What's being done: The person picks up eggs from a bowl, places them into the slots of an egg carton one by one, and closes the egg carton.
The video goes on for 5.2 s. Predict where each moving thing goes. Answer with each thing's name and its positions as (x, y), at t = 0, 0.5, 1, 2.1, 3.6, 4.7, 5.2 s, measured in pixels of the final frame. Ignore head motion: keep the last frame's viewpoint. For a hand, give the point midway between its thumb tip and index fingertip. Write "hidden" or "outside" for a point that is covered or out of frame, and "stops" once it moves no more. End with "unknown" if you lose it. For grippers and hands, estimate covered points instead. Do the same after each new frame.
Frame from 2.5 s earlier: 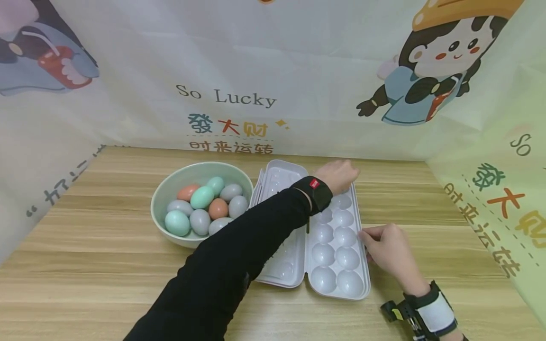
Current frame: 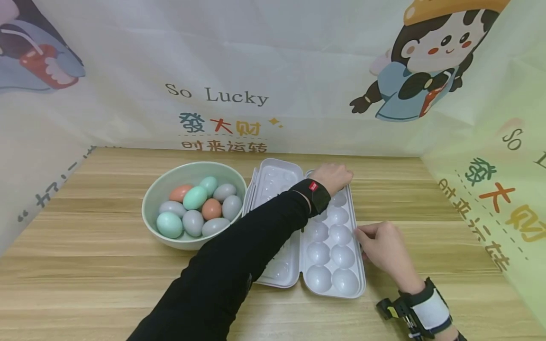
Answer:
left hand: (331, 181) (331, 180) (328, 178) (277, 160) (181, 194) (175, 219) (178, 221)

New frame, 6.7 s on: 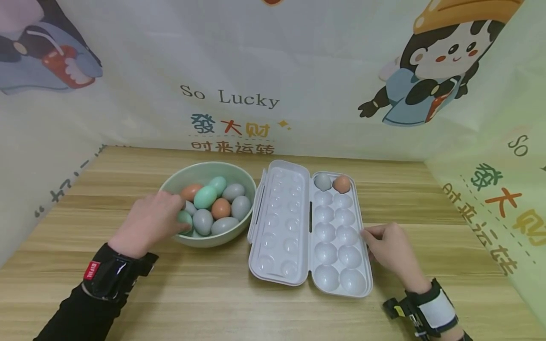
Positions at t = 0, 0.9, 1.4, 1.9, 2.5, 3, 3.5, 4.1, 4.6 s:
mint green egg: (182, 222) (182, 220) (182, 220) (182, 218) (183, 211) (187, 209) (192, 208) (196, 205) (202, 204)
left hand: (186, 220) (186, 220) (186, 220) (185, 219) (186, 211) (192, 211) (197, 207) (204, 201) (207, 203)

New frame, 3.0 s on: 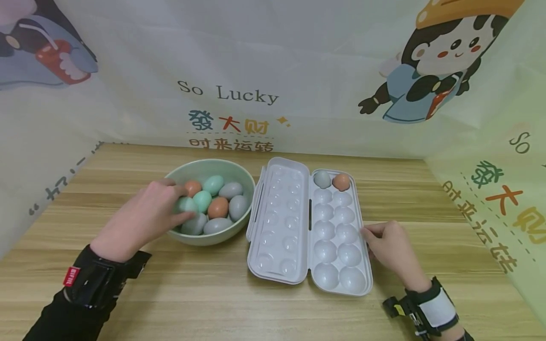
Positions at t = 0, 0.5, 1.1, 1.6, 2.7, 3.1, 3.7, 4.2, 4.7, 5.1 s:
mint green egg: (185, 207) (190, 206) (194, 203) (201, 202) (233, 178) (269, 175) (300, 176) (300, 175) (301, 176) (305, 177)
left hand: (190, 209) (195, 205) (202, 199) (205, 201) (233, 181) (267, 179) (295, 182) (295, 179) (294, 180) (298, 183)

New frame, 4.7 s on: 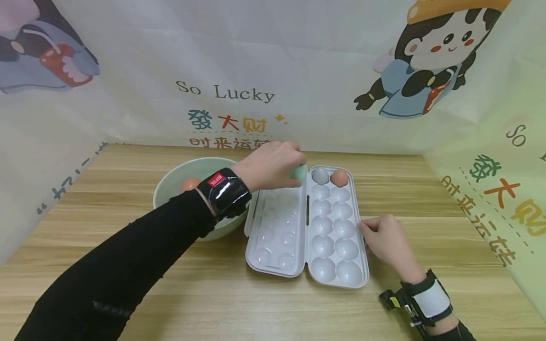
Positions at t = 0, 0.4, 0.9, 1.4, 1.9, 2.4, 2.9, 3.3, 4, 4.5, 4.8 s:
mint green egg: (298, 172) (302, 174) (313, 177) (319, 181) (320, 184) (321, 186) (322, 188) stops
left hand: (291, 177) (295, 179) (305, 182) (309, 185) (310, 187) (314, 188) (316, 189) (318, 191) stops

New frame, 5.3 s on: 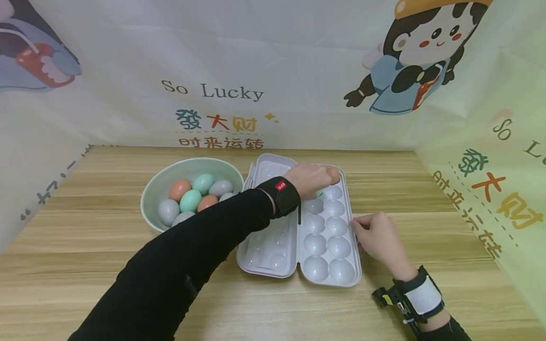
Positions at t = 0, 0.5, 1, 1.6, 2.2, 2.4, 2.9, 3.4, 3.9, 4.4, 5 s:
left hand: (312, 187) (311, 187) (311, 187) (307, 184) (292, 177) (284, 173) (256, 174) (206, 192) (188, 208) (201, 215) (210, 219)

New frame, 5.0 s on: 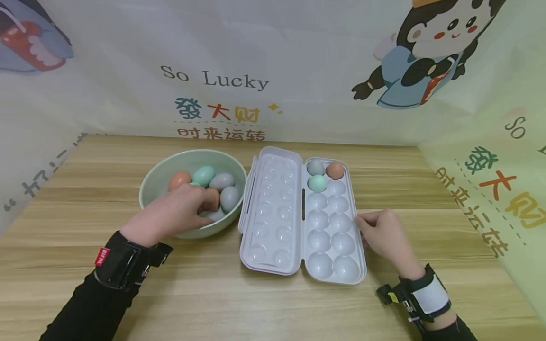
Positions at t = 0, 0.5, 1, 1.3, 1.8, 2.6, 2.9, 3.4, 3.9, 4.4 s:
gray egg: (212, 216) (212, 216) (215, 213) (216, 212) (217, 211) (218, 208) (217, 208) (216, 206) (212, 197) (212, 186)
left hand: (211, 214) (213, 214) (223, 212) (222, 213) (226, 208) (225, 202) (223, 203) (223, 202) (218, 195) (216, 185)

